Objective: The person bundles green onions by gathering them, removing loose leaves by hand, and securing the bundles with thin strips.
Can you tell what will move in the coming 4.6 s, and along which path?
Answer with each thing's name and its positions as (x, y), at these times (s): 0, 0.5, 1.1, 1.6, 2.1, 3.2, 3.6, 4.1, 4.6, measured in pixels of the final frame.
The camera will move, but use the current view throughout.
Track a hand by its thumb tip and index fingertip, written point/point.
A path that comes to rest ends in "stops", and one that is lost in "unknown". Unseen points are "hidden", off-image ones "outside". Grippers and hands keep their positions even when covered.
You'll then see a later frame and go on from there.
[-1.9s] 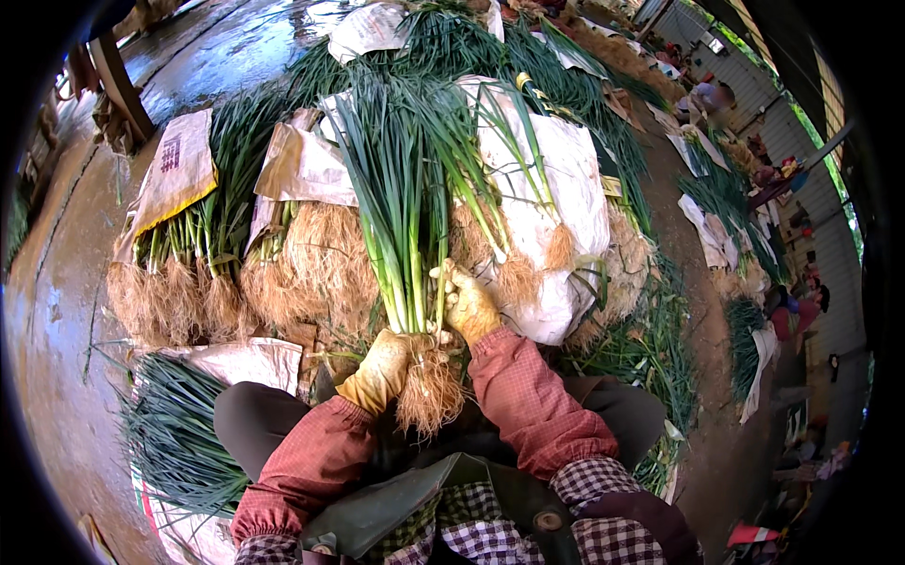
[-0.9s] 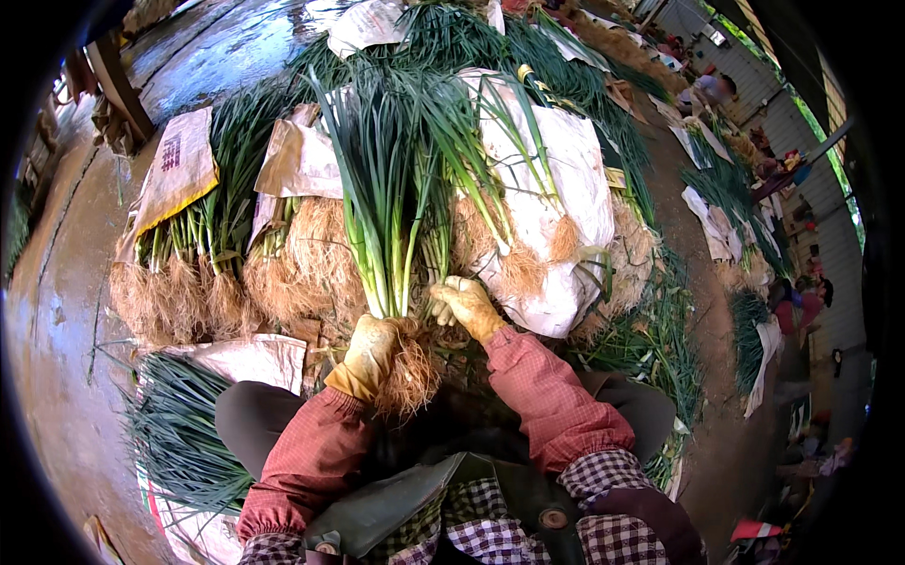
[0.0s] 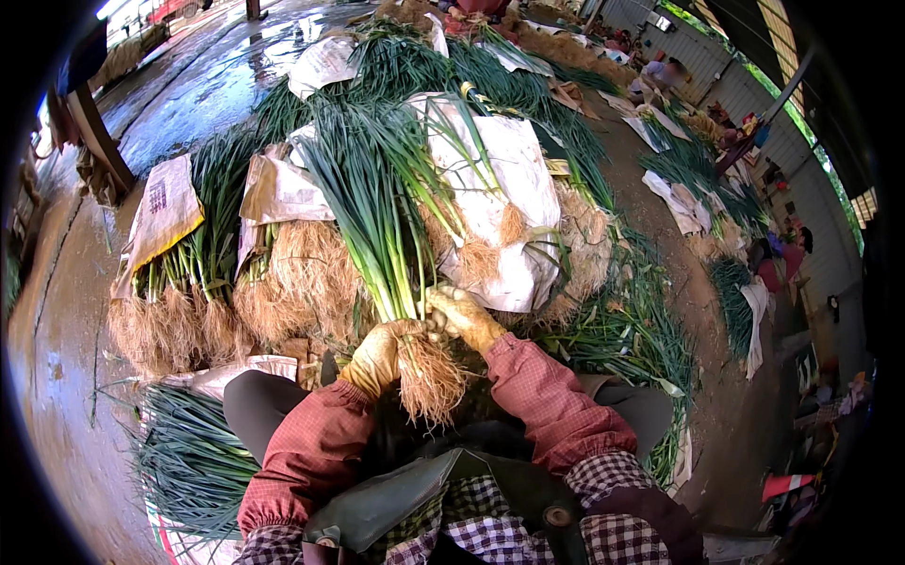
small clump of green onions: (434, 198) (434, 198) (434, 198) (425, 172) (400, 218) hidden hidden hidden hidden
left hand: (418, 327)/(431, 324) (423, 338)/(431, 330) (392, 328)/(404, 313) (412, 320)/(420, 312) (411, 320)/(416, 322) (421, 324)/(420, 327) (417, 325)/(415, 334) (425, 332)/(433, 324) (418, 333)/(420, 331)
right hand: (433, 293)/(428, 298) (619, 241)/(606, 233) (555, 111)/(543, 119) (453, 239)/(466, 227) (425, 256)/(436, 243) (429, 288)/(428, 294) (410, 310)/(417, 311) (456, 275)/(447, 287) (426, 315)/(414, 318)

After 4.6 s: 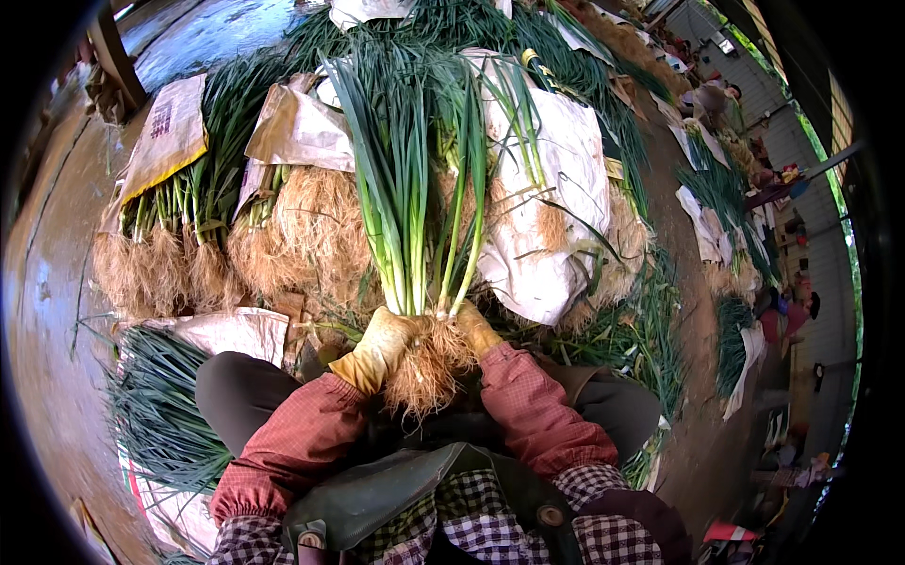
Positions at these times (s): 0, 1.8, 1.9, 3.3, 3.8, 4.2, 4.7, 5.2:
large bunch of green onions: (404, 237) (435, 244) (437, 245) (407, 231) (411, 225) (397, 239) (396, 241) (426, 224)
left hand: (431, 321)/(433, 318) (453, 330)/(456, 327) (454, 328)/(458, 326) (436, 304)/(444, 313) (451, 316)/(459, 305) (429, 326)/(431, 323) (423, 321)/(429, 327) (467, 265)/(484, 264)
right hand: (440, 297)/(425, 296) (455, 319)/(440, 316) (456, 318)/(441, 314) (482, 252)/(473, 265) (552, 204)/(574, 190) (433, 314)/(455, 292) (451, 282)/(452, 287) (545, 343)/(546, 295)

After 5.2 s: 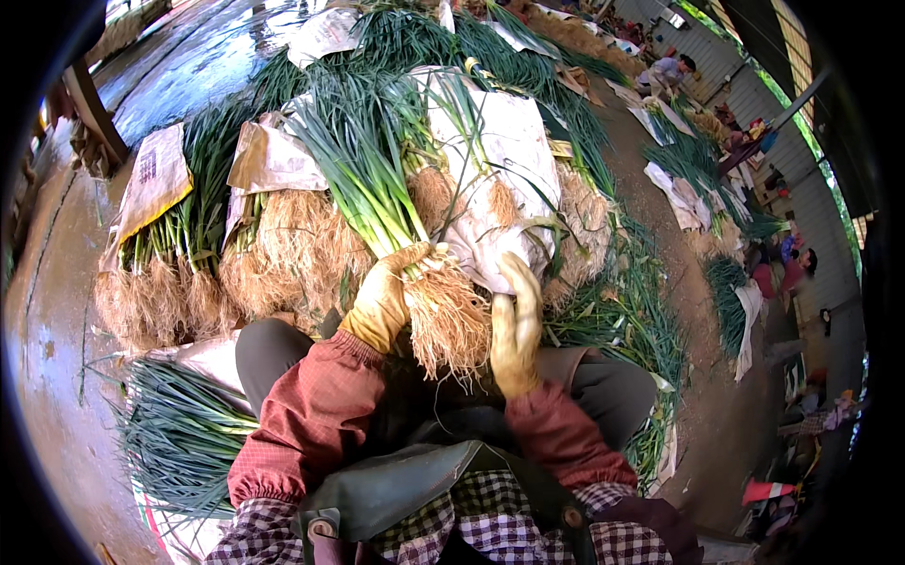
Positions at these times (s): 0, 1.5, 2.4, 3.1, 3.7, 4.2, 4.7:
large bunch of green onions: (385, 219) (378, 231) (373, 225) (370, 230) (361, 225) (367, 229) (372, 226)
left hand: (426, 249)/(442, 247) (402, 308)/(408, 304) (404, 303)/(411, 287) (396, 299)/(411, 292) (404, 303)/(409, 293) (390, 302)/(400, 300) (390, 292)/(404, 286)
right hand: (498, 298)/(496, 259) (422, 317)/(429, 323) (447, 244)/(438, 233) (531, 234)/(523, 233) (403, 248)/(406, 253) (400, 281)/(404, 283) (440, 338)/(448, 340)

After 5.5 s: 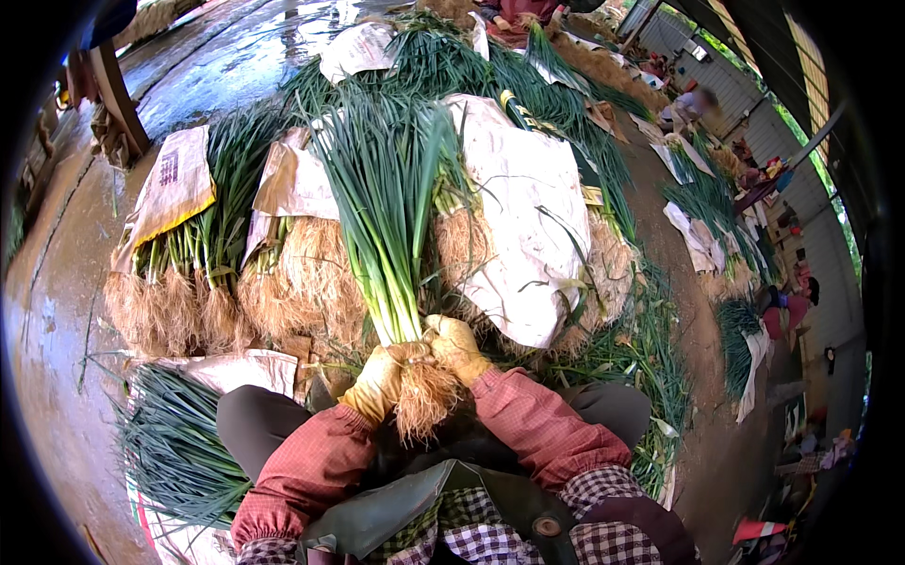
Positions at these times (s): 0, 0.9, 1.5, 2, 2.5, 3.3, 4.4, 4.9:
leafy clump of green onions: (452, 191) (452, 191) (452, 191) (452, 191) (452, 191) (452, 191) (459, 267) (453, 290)
left hand: (423, 346)/(431, 338) (398, 320)/(407, 317) (414, 337)/(423, 336) (421, 340)/(429, 340) (425, 348)/(432, 342) (426, 334)/(432, 333) (418, 332)/(430, 330) (417, 338)/(423, 340)
right hand: (427, 321)/(426, 318) (448, 303)/(454, 294) (425, 316)/(437, 317) (449, 336)/(459, 342) (458, 324)/(452, 320) (443, 372)/(447, 366) (445, 307)/(436, 312) (430, 363)/(429, 354)

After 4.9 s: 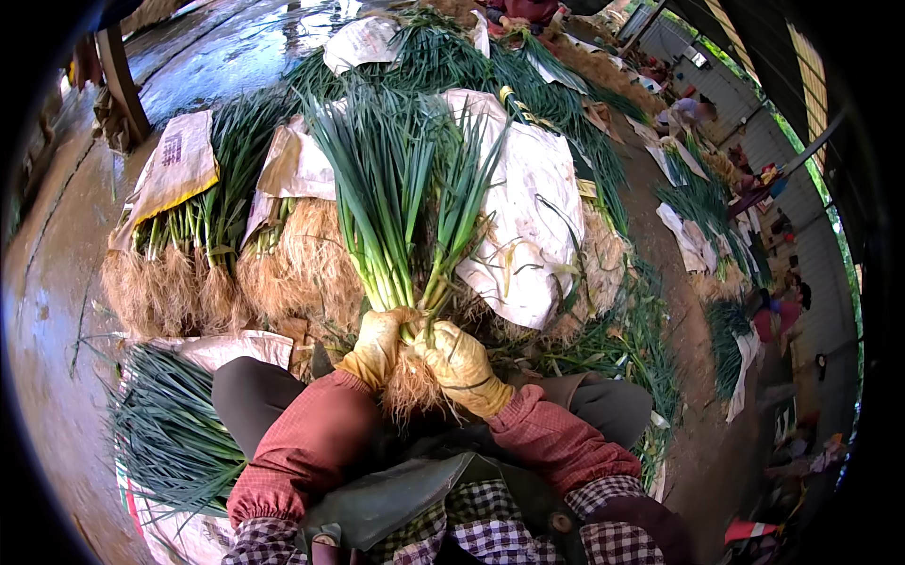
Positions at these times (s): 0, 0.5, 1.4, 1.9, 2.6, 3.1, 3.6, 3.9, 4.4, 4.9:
large bunch of green onions: (396, 251) (392, 252) (400, 264) (410, 263) (406, 260) (392, 249) (411, 255) (406, 265) (580, 247) (583, 260)
leafy clump of green onions: (450, 254) (451, 254) (464, 252) (464, 245) (451, 246) (460, 247) (511, 255) hidden hidden hidden
left hand: (411, 316)/(417, 319) (413, 315)/(417, 316) (419, 329)/(433, 331) (424, 327)/(435, 325) (419, 331)/(433, 329) (413, 322)/(422, 323) (420, 330)/(429, 327) (424, 340)/(434, 338) (550, 326)/(548, 333) (479, 341)/(488, 359)
right hand: (424, 339)/(423, 330) (444, 290)/(447, 284) (477, 275)/(463, 281) (413, 354)/(411, 358) (420, 331)/(412, 334) (453, 297)/(445, 298) (496, 280)/(483, 289) (418, 326)/(416, 328) (614, 232)/(562, 201) (628, 245)/(612, 233)

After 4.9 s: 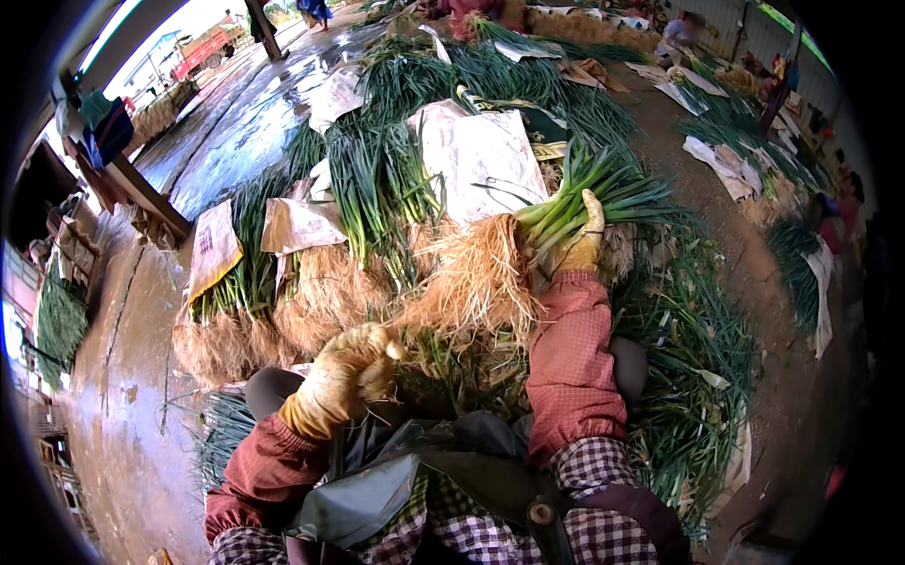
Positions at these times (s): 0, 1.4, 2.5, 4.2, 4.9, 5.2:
large bunch of green onions: (544, 226) (86, 365) (214, 496) (201, 460) stops
loose green onion leaves: hidden (403, 317) (403, 317) (403, 317) (417, 283) (403, 241)
left hand: (376, 330)/(387, 344) (95, 403)/(81, 386) (317, 513)/(298, 531) (329, 435)/(333, 438) (326, 272)/(333, 261) (377, 282)/(382, 276)
right hand: (587, 192)/(568, 186) (619, 247)/(623, 266) (543, 231)/(533, 233) (563, 307)/(560, 312) (419, 297)/(431, 291) (446, 211)/(434, 218)

